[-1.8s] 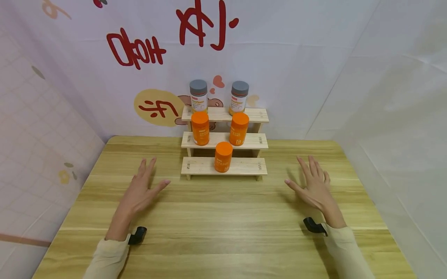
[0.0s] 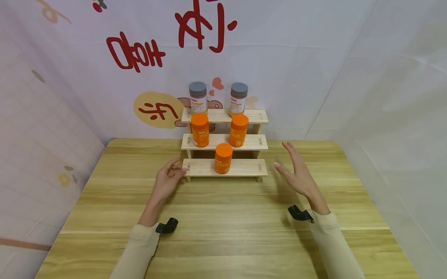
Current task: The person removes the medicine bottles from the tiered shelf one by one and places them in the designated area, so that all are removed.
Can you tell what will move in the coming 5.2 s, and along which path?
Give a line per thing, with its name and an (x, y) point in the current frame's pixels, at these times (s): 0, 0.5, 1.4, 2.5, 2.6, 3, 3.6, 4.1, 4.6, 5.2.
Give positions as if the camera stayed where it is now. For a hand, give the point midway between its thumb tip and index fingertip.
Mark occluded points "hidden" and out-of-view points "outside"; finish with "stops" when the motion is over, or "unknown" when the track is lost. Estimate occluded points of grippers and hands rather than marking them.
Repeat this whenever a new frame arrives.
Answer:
white medicine bottle with gray cap: (237, 100) (237, 100) (237, 100) (237, 100) (237, 100) (237, 100) (237, 100) (237, 100) (238, 101) (248, 101)
right hand: (280, 153) (281, 147) (275, 134) (260, 118) (259, 117) (256, 111) (246, 104) (239, 98) (238, 98) (248, 98)

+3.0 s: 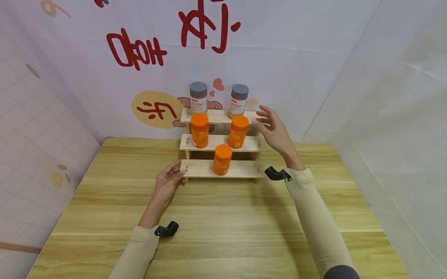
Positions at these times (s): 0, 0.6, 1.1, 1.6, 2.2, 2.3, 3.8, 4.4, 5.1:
white medicine bottle with gray cap: (238, 102) (238, 102) (238, 101) (239, 102) (249, 102) (251, 103) (276, 112) (286, 121) (288, 135)
right hand: (257, 113) (246, 105) (240, 99) (239, 100) (248, 100) (251, 100) (278, 110) (288, 119) (290, 132)

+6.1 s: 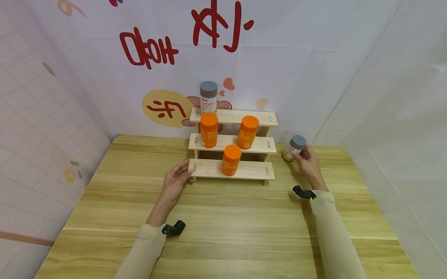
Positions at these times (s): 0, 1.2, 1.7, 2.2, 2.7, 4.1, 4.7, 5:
right hand: (296, 146) (304, 142) (304, 135) (297, 127) (285, 121) (245, 94) (223, 89) (215, 88)

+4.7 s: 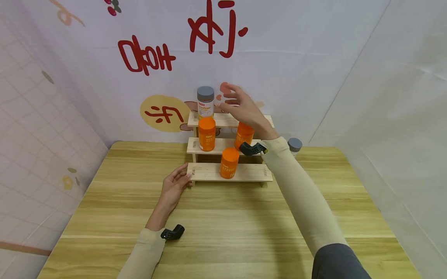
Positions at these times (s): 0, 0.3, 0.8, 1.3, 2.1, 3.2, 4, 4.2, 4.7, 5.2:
white medicine bottle with gray cap: (205, 103) (205, 103) (206, 104) (207, 103) (219, 98) (245, 97) (269, 104) (274, 107) (287, 115) (300, 122)
right hand: (220, 93) (212, 92) (203, 99) (203, 98) (216, 90) (244, 90) (268, 98) (275, 101) (288, 109) (302, 116)

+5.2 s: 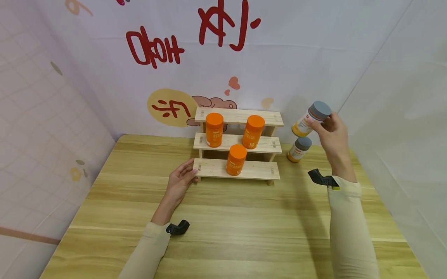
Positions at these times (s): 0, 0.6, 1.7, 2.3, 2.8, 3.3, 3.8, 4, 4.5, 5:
white medicine bottle with gray cap: (312, 119) (321, 130) (328, 142) (322, 150) stops
right hand: (314, 113) (326, 124) (332, 136) (325, 145) (322, 147) (326, 145) (329, 141) (328, 140) (322, 138) (307, 138)

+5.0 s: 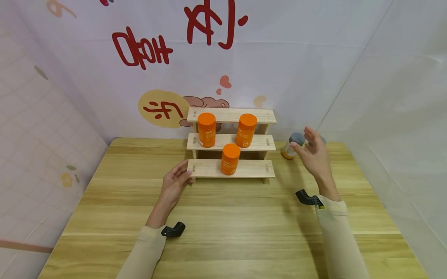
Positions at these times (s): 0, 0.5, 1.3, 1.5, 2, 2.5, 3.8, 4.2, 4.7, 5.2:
orange medicine bottle: (246, 131) (246, 131) (246, 131) (246, 131) (246, 130) (247, 131) (273, 133) (283, 135) (292, 142) (296, 148)
right hand: (300, 134) (285, 134) (257, 130) (251, 129) (244, 129) (245, 129) (272, 132) (282, 133) (292, 138) (296, 146)

